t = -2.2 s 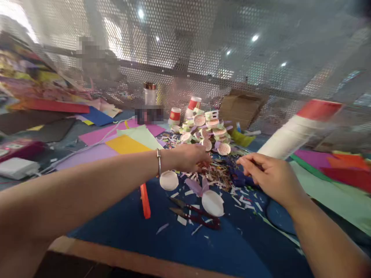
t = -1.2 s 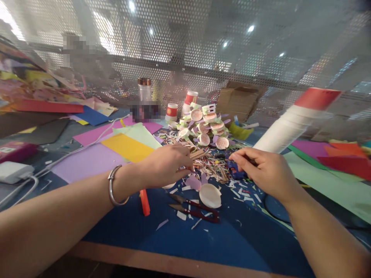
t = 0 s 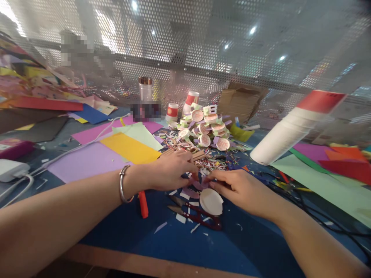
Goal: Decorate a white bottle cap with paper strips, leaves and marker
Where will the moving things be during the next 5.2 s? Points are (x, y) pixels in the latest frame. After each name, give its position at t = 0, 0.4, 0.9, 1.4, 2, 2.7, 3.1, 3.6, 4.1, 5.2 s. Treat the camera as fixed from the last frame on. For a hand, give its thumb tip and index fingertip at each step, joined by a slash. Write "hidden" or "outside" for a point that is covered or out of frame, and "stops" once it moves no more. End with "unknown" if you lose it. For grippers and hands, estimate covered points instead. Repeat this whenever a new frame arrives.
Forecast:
small white round cap: (166, 186) (166, 186) (166, 186) (166, 186) (166, 186) (184, 150) (164, 144) (167, 148) (165, 148) (155, 177)
left hand: (190, 180)/(196, 181) (194, 170)/(197, 174) (190, 174)/(195, 178) (187, 158)/(194, 163) (162, 168)/(161, 169) (186, 145)/(189, 136) (169, 134)/(171, 139) (174, 145)/(174, 144) (177, 143)/(173, 144) (172, 157)/(166, 153)
right hand: (210, 183)/(206, 188) (212, 181)/(208, 187) (213, 179)/(207, 185) (216, 172)/(215, 178) (245, 150)/(242, 159) (270, 143)/(264, 147) (281, 141)/(274, 143) (264, 147)/(260, 151) (259, 146)/(256, 151) (240, 152)/(241, 161)

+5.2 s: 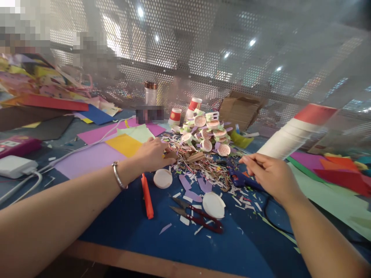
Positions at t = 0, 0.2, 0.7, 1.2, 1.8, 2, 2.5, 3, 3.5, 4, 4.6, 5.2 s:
red-handled thread snips: (198, 215) (198, 215) (198, 215) (198, 215) (204, 198) (205, 172) (202, 165) (203, 162) (202, 166) (203, 167) (203, 170) (206, 170)
brown corrugated cardboard piece: hidden (171, 152) (166, 134) (166, 132) (175, 143) (181, 148) (183, 147) (192, 152) (195, 157) (197, 159) (198, 159) (201, 157)
left hand: (176, 160)/(169, 155) (173, 157)/(167, 156) (165, 139)/(163, 141) (166, 136)/(166, 134) (176, 147)/(177, 146) (183, 151)/(185, 154) (186, 152)/(189, 152) (194, 158)/(191, 163) (199, 163)/(194, 169) (200, 166)/(196, 173) (201, 167)/(195, 175) (203, 160)/(196, 170)
right hand: (241, 158)/(242, 166) (240, 159)/(239, 166) (201, 172)/(205, 185) (190, 202)/(197, 209) (210, 203)/(212, 207) (208, 171)/(211, 178) (207, 168)/(211, 172) (202, 163)/(201, 171) (202, 167)/(199, 175) (203, 168)/(201, 180) (204, 167)/(203, 179) (207, 167)/(211, 182)

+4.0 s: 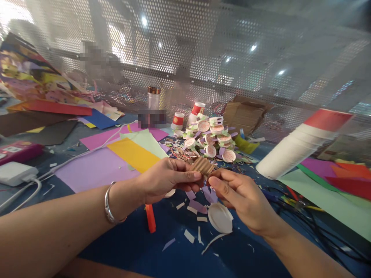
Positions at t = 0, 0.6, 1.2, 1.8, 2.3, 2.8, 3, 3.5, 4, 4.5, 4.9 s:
red-handled thread snips: (209, 177) (210, 180) (212, 180) (213, 176) (211, 188) (210, 194) hidden hidden hidden hidden hidden
brown corrugated cardboard piece: (202, 168) (204, 168) (207, 166) (206, 164) (195, 162) (201, 172) (205, 184) (210, 202) (204, 209) (201, 210) (207, 195)
left hand: (205, 175)/(202, 183) (207, 177)/(201, 185) (209, 170)/(202, 180) (204, 165)/(201, 175) (192, 160)/(188, 171) (196, 172)/(187, 181) (202, 183)/(198, 194) (216, 194)/(200, 207) (216, 202)/(194, 206) (203, 199)/(191, 207) (199, 215)/(174, 224)
right hand: (209, 178)/(207, 190) (210, 177)/(209, 189) (214, 177)/(218, 193) (216, 175)/(221, 192) (204, 187)/(215, 194) (205, 183)/(209, 183) (204, 189)/(207, 192) (208, 202)/(219, 213) (202, 206)/(213, 220) (199, 208)/(211, 227) (208, 185)/(218, 205)

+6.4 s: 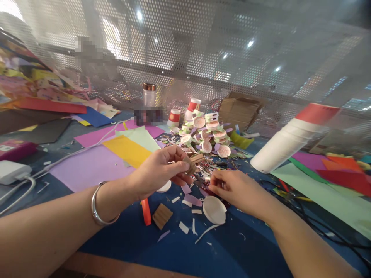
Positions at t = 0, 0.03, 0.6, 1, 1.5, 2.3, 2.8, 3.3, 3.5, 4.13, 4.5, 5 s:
red-handled thread snips: (208, 190) (208, 190) (215, 176) (213, 189) (214, 186) (203, 172) (204, 173) (203, 173) (203, 174) (203, 177) stops
brown corrugated cardboard piece: (190, 167) (190, 167) (189, 164) (193, 162) (191, 162) (192, 166) (192, 167) (194, 166) (196, 169) stops
left hand: (193, 165)/(186, 164) (193, 166)/(186, 165) (196, 165)/(190, 167) (201, 164)/(195, 166) (201, 165)/(195, 164) (201, 167)/(192, 169) (205, 169)/(196, 176) (201, 164)/(192, 178) (206, 171)/(194, 184) (205, 165)/(197, 181) (202, 163)/(195, 174) (204, 165)/(194, 177)
right hand: (211, 188)/(215, 193) (211, 188)/(215, 193) (217, 174)/(223, 179) (207, 171)/(213, 179) (205, 164)/(203, 179) (202, 168)/(206, 189) (203, 170)/(210, 190) (205, 170)/(210, 188) (205, 171)/(212, 189) (204, 172)/(212, 192) (202, 170)/(205, 189) (200, 172)/(203, 191)

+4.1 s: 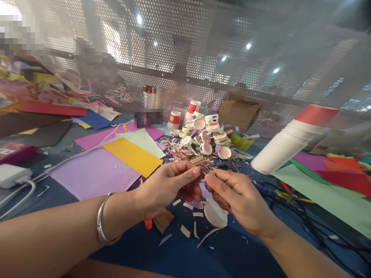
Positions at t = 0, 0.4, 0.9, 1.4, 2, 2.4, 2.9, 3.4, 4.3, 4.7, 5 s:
red-handled thread snips: (204, 179) (204, 176) (201, 178) (202, 178) (201, 177) (203, 177) (202, 177) (202, 176) (213, 174) (210, 172) (207, 176)
brown corrugated cardboard piece: (198, 174) (197, 171) (196, 174) (197, 175) (196, 174) (196, 172) (194, 169) (196, 171) (194, 168) (191, 168) (196, 173)
left hand: (206, 167)/(198, 184) (203, 165)/(196, 177) (206, 168)/(195, 180) (206, 170)/(197, 180) (200, 167)/(197, 177) (201, 169)/(195, 179) (202, 171)/(194, 177) (203, 171)/(197, 177) (206, 173)/(196, 180) (201, 171)/(195, 182) (205, 173)/(194, 189)
right hand: (206, 175)/(214, 195) (204, 172)/(207, 191) (202, 174)/(205, 194) (201, 175)/(202, 194) (202, 173)/(202, 191) (203, 176)/(204, 193) (203, 177)/(205, 193) (202, 175)/(201, 191) (215, 165)/(214, 179) (210, 169)/(210, 179) (205, 177)/(211, 191)

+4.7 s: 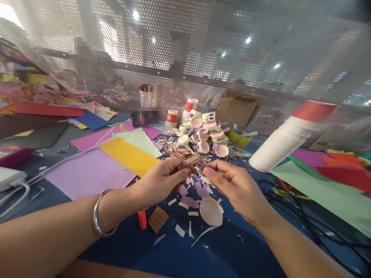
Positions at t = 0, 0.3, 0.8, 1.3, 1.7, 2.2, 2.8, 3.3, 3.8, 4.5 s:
red-handled thread snips: (204, 171) (200, 175) (200, 175) (209, 172) (218, 172) (224, 186) (223, 191) (225, 192) (228, 196) (231, 202)
brown corrugated cardboard piece: (185, 168) (189, 173) (193, 177) (185, 174) (178, 164) (181, 173) (168, 169) (151, 177) (153, 179) (157, 168)
left hand: (194, 170)/(189, 182) (198, 173)/(188, 189) (202, 179)/(194, 194) (193, 167)/(196, 184) (192, 167)/(179, 180) (189, 169)/(188, 180) (168, 171)/(175, 176) (150, 176)/(161, 177) (155, 185)/(155, 177) (162, 165)/(162, 164)
right hand: (203, 169)/(204, 179) (198, 177)/(205, 190) (198, 179)/(211, 195) (209, 166)/(212, 181) (206, 173)/(220, 182) (216, 188)/(226, 195) (215, 189)/(225, 194) (215, 190)/(225, 194) (219, 194)/(224, 192) (224, 200)/(231, 200)

